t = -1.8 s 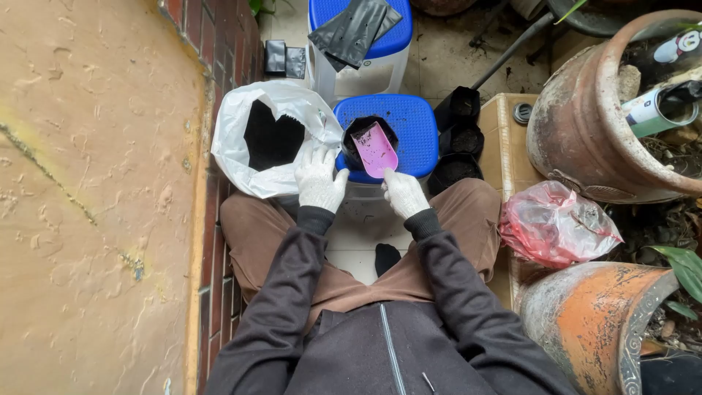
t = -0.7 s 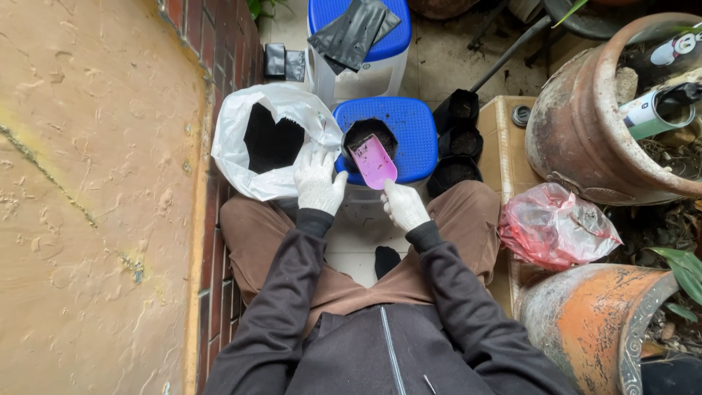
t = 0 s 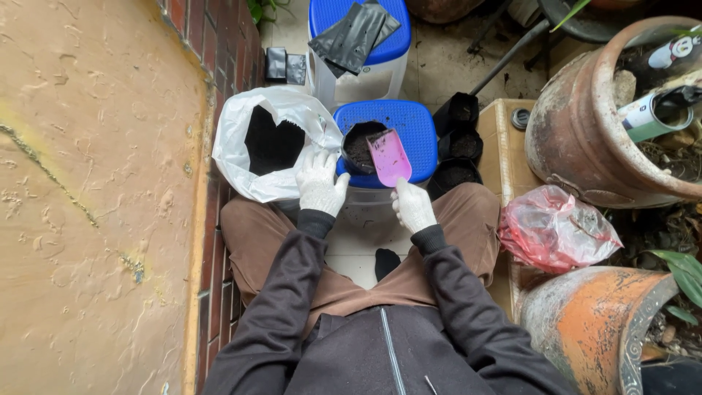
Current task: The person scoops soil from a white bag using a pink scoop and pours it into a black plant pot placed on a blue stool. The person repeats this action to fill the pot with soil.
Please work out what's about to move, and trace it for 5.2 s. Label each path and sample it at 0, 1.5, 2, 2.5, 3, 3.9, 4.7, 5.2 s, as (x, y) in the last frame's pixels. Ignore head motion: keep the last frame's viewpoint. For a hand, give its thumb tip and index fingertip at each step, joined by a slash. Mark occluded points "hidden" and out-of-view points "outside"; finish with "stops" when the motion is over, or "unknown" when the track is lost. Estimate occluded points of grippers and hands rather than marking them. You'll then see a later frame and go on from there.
left hand: (348, 174)/(336, 158) (349, 174)/(337, 158) (349, 175)/(338, 159) (351, 173)/(339, 157) (351, 170)/(341, 153) (350, 168)/(338, 151) (337, 174)/(323, 158) (331, 167)/(314, 152)

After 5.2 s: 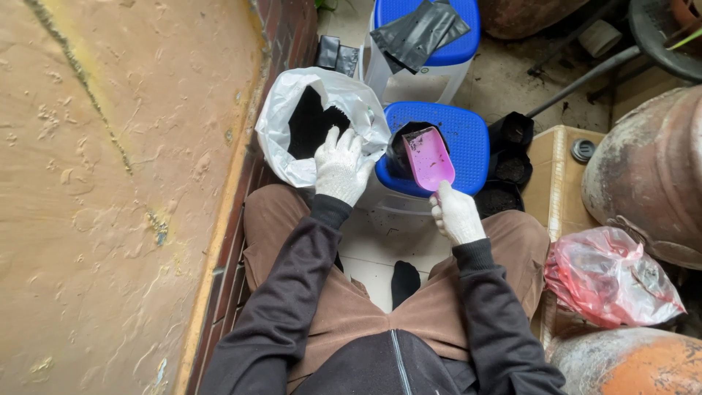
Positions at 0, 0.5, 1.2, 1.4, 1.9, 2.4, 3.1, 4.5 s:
pink plastic scoop: (429, 159) (402, 139) (349, 139) (344, 138) (340, 140) (337, 142) (330, 139) (342, 138)
left hand: (376, 163)/(361, 143) (354, 157)/(337, 136) (338, 159)/(320, 137) (338, 159)/(320, 136) (335, 157)/(316, 135) (335, 159)/(318, 135) (337, 156)/(318, 133) (333, 155)/(312, 131)
right hand: (440, 182)/(430, 201) (415, 159)/(406, 180) (362, 152)/(365, 168) (355, 149)/(359, 163) (348, 144)/(357, 152) (342, 145)/(351, 154) (331, 141)/(337, 155) (356, 149)/(359, 169)

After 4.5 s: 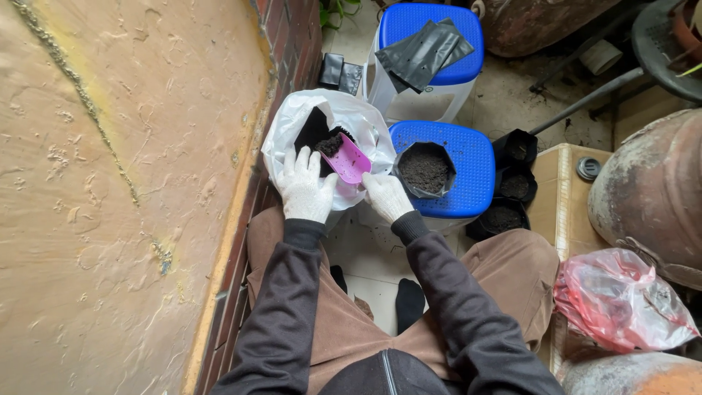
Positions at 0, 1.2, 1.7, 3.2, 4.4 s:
pink plastic scoop: (347, 159) (429, 185) (442, 193) (441, 199) (452, 208)
left hand: (337, 176)/(317, 152) (397, 188)/(385, 162) (407, 193)/(394, 169) (405, 196)/(393, 172) (407, 200)/(395, 175)
right hand: (361, 170)/(364, 190) (443, 212)/(434, 226) (453, 215)/(445, 229) (451, 219)/(446, 231) (463, 229)/(456, 244)

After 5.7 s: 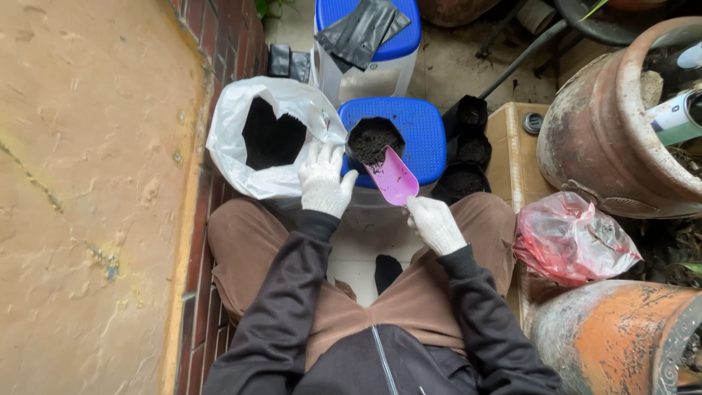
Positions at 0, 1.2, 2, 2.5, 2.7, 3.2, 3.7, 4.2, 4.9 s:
pink plastic scoop: (393, 178) (380, 152) (388, 151) (394, 156) (397, 159) (398, 162) (395, 168) stops
right hand: (407, 198)/(405, 216) (394, 175)/(395, 193) (402, 167)/(402, 184) (406, 175)/(408, 190) (408, 181)/(412, 193) (410, 180)/(416, 194) (410, 188)/(409, 201) (408, 191)/(407, 206) (411, 210)/(415, 209)

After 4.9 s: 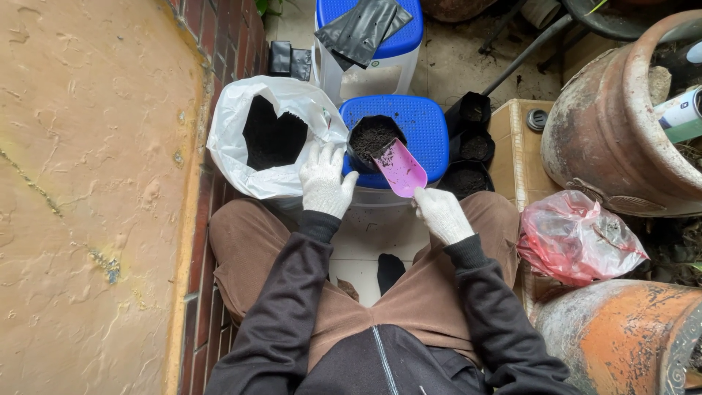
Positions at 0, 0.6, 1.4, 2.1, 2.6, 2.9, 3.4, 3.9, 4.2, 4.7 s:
pink plastic scoop: (401, 169) (394, 163) (390, 156) (381, 152) (385, 148) (394, 150) (386, 157) (385, 163) (391, 160) (395, 158)
right hand: (413, 210)/(417, 209) (409, 184)/(414, 202) (406, 184)/(413, 194) (393, 172)/(400, 187) (395, 169)/(396, 188) (407, 171)/(403, 188) (397, 180)/(399, 196) (395, 184)/(398, 200) (397, 183)/(399, 199) (401, 179)/(399, 197)

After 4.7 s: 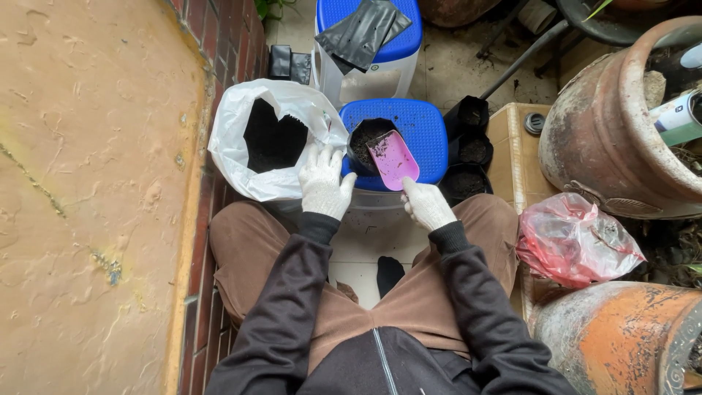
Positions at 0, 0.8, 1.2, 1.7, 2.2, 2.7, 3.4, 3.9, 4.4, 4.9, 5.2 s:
pink plastic scoop: (394, 161) (392, 158) (390, 155) (393, 162) (393, 169) (388, 166) (378, 156) (378, 155) (388, 156) (393, 161) (397, 165)
right hand: (400, 182)/(398, 199) (399, 178)/(398, 197) (400, 175)/(401, 196) (403, 181)/(403, 201) (403, 185)/(406, 205) (403, 182)/(411, 200) (391, 176)/(398, 192) (387, 173)/(388, 195) (398, 175)/(397, 195) (404, 181)/(403, 200) (403, 183)/(403, 203)

